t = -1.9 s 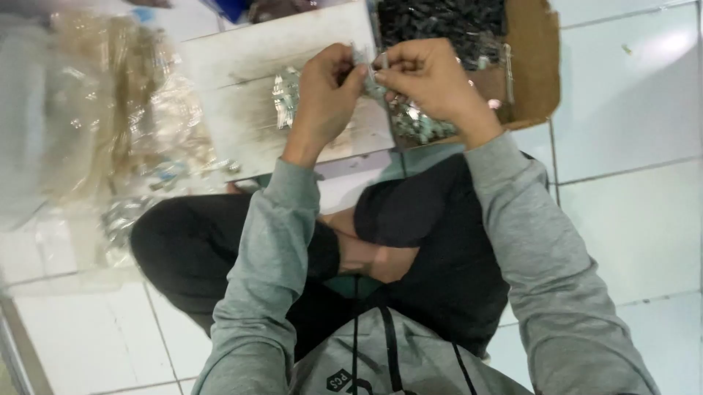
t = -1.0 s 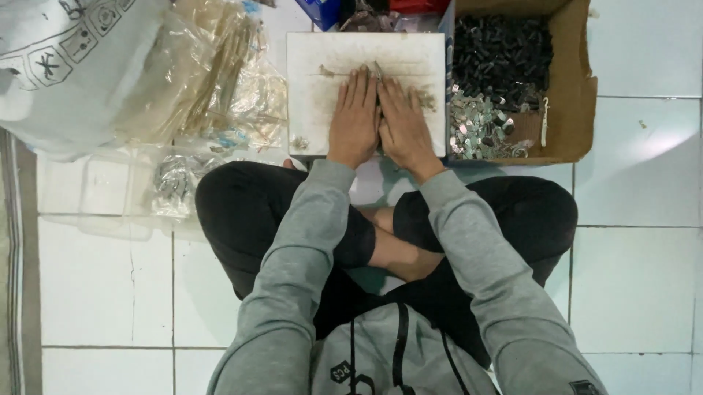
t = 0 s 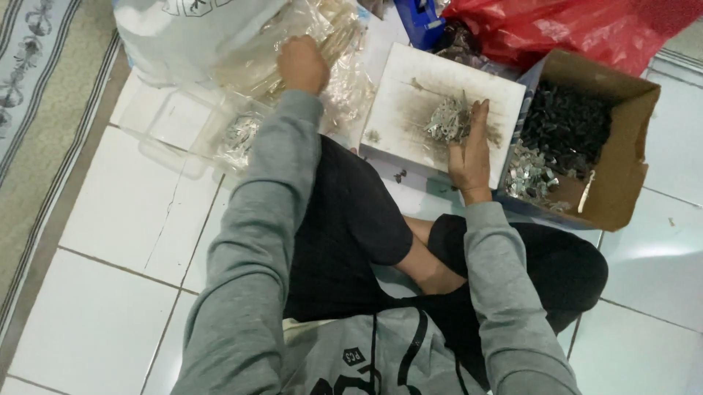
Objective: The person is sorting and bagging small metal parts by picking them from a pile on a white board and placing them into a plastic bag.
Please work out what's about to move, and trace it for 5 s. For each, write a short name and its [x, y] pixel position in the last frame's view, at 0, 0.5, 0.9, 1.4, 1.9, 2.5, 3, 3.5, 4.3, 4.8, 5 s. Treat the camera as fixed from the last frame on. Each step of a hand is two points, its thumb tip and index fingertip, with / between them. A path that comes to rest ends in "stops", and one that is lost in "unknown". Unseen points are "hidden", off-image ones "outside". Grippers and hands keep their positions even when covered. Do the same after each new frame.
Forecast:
pile of small silver metal parts: [448, 117] [448, 117] [448, 117] [448, 117] [448, 117] [448, 117] [448, 117] [448, 117] [450, 103] [447, 105] [442, 104]
small clear plastic bag: [288, 44] [255, 65] [252, 18] [405, 70] [410, 70] [466, 113] [401, 75] [406, 80] stops
left hand: [309, 58]/[308, 52] [252, 84]/[254, 86] [231, 31]/[233, 28] [388, 75]/[386, 57] [396, 103]/[400, 87] [396, 98]/[377, 88] [379, 96]/[352, 70] [399, 119]/[367, 83] [416, 109]/[416, 109] [418, 109]/[422, 107] [418, 108]/[422, 105]
right hand: [454, 149]/[484, 102] [467, 140]/[511, 101] [470, 145]/[504, 101] [444, 129]/[433, 117] [417, 128]/[410, 116] [496, 121]/[492, 98] [486, 106]/[497, 85] [424, 121]/[418, 115] [426, 114]/[477, 97] [447, 120]/[460, 114] [447, 120]/[459, 114]

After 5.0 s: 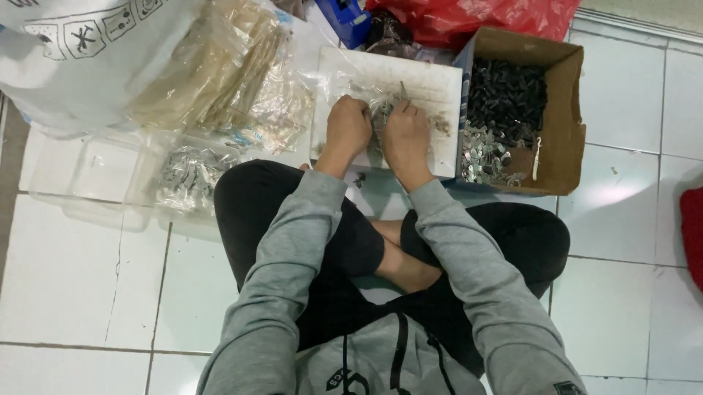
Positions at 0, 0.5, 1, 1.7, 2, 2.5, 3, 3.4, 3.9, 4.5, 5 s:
pile of small silver metal parts: [386, 109] [385, 114] [401, 113] [396, 112] [395, 109] [392, 127] [392, 127] [392, 127] [400, 118] stops
small clear plastic bag: [345, 86] [348, 84] [343, 85] [354, 81] [352, 75] [358, 75] [340, 70] [381, 85] [360, 71] [356, 73] [355, 74]
left hand: [362, 115]/[365, 111] [364, 112]/[366, 106] [365, 113]/[367, 103] [374, 111]/[387, 100] [380, 110]/[394, 102] [379, 111]/[390, 94] [378, 102]/[392, 87] [372, 89]/[378, 69] [374, 106]/[379, 100] [377, 109]/[380, 103] [375, 111]/[379, 105]
right hand: [392, 123]/[403, 115] [411, 120]/[412, 95] [428, 115]/[427, 100] [392, 114]/[395, 104] [392, 107]/[397, 98] [395, 104]/[403, 94] [393, 106]/[394, 90] [395, 73]/[395, 68] [390, 137]/[417, 107] [404, 128]/[422, 116] [404, 127]/[422, 124]

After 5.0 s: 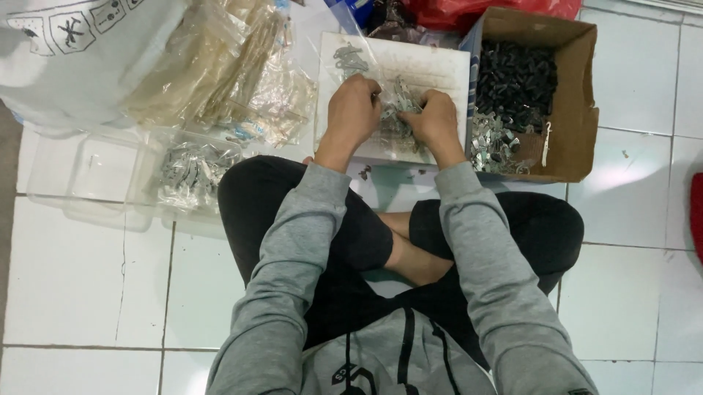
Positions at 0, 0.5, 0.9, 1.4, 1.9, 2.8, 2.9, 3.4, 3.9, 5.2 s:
pile of small silver metal parts: [401, 103] [401, 105] [405, 102] [408, 115] [389, 109] [353, 59] stops
left hand: [373, 101]/[377, 95] [378, 102]/[379, 93] [377, 95]/[381, 86] [384, 93]/[388, 82] [390, 99]/[398, 87] [375, 84]/[380, 68] stops
right hand: [403, 118]/[421, 114] [404, 114]/[421, 104] [411, 108]/[424, 102] [419, 132]/[426, 130] [395, 96]/[387, 95] [399, 123]/[425, 100] [378, 127]/[411, 103] [399, 115]/[406, 107] [402, 124]/[415, 111] [428, 124]/[433, 119]

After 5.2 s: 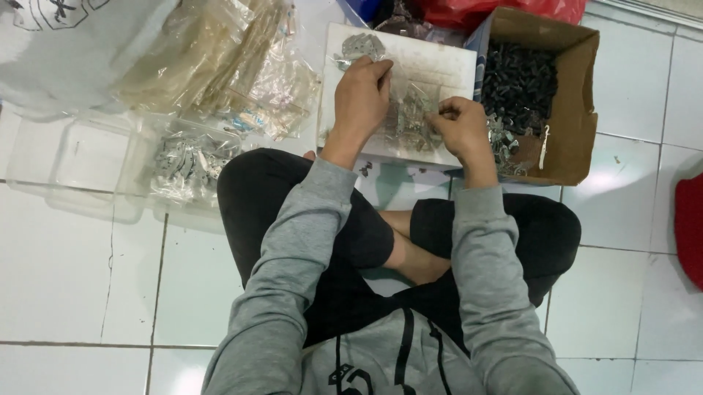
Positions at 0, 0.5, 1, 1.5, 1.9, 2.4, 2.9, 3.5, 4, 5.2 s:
left hand: [387, 77]/[391, 65] [385, 75]/[389, 60] [394, 84]/[402, 72] [388, 85]/[396, 71] [388, 89]/[396, 76] [390, 88]/[396, 77] [390, 90]/[397, 80] [389, 89]/[396, 79] [390, 88]/[398, 78] [380, 85]/[370, 71]
right hand: [431, 120]/[436, 116] [399, 102]/[398, 92] [405, 86]/[400, 86] [429, 115]/[429, 103] [420, 141]/[427, 134] [402, 128]/[403, 121] [400, 123]/[400, 125] [391, 118]/[392, 122] [386, 163]/[388, 132] [410, 67]/[412, 72]

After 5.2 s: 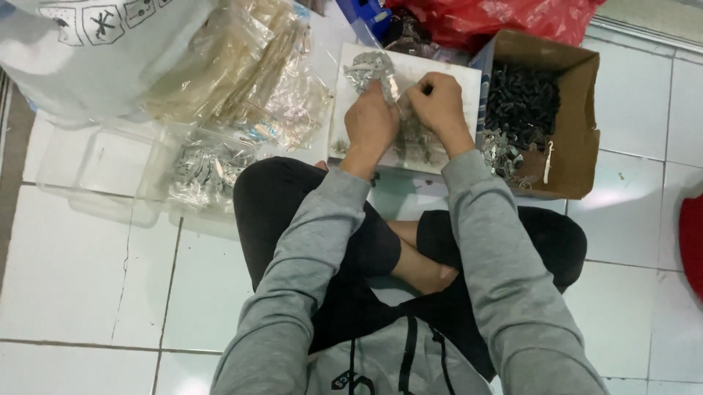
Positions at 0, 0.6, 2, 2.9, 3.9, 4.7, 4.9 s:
pile of small silver metal parts: [368, 69] [400, 96] [409, 89] [404, 86] [412, 102] stops
small clear plastic bag: [371, 75] [403, 109] [409, 105] [403, 98] [411, 110] [407, 112] [411, 105]
left hand: [389, 106]/[380, 93] [410, 167]/[407, 140] [394, 157]/[401, 132] [381, 156]/[399, 133] [394, 139]/[395, 109] [396, 123]/[391, 127] [410, 122]/[410, 115]
right hand: [417, 90]/[419, 94] [438, 164]/[427, 147] [427, 158]/[414, 147] [415, 173]/[416, 138] [414, 154]/[411, 147] [420, 124]/[426, 127] [419, 126]/[428, 127]

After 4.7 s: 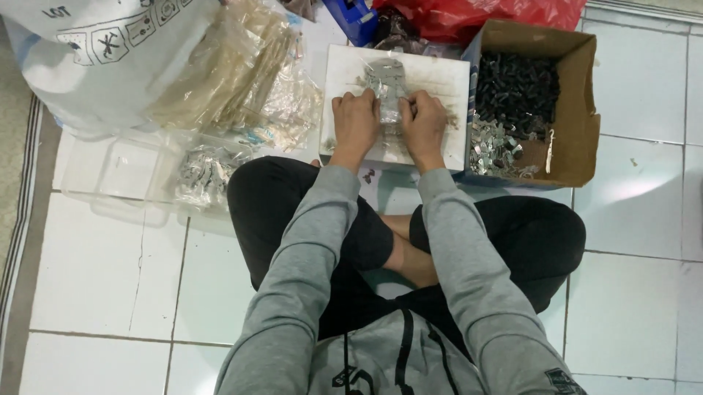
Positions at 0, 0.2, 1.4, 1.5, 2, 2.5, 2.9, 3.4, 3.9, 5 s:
piece of clear tape: hidden hidden hidden hidden [371, 21] [376, 21] [383, 25] [404, 80] [390, 91] hidden
left hand: [377, 102]/[372, 106] [385, 99]/[383, 92] [410, 119]/[401, 92] [409, 119]/[399, 91] [407, 119]/[398, 94] [406, 118]/[396, 91] [407, 118]/[398, 92] [416, 139]/[399, 104] [419, 135]/[401, 111] [414, 122]/[405, 92]
right hand: [401, 101]/[407, 104] [399, 103]/[409, 104] [371, 12]/[372, 13] [371, 11]/[372, 13] [375, 17]/[375, 19] [380, 23]/[388, 12] [389, 29]/[387, 26] [411, 79]/[409, 74] [393, 92]/[391, 84] [436, 69]/[435, 75]

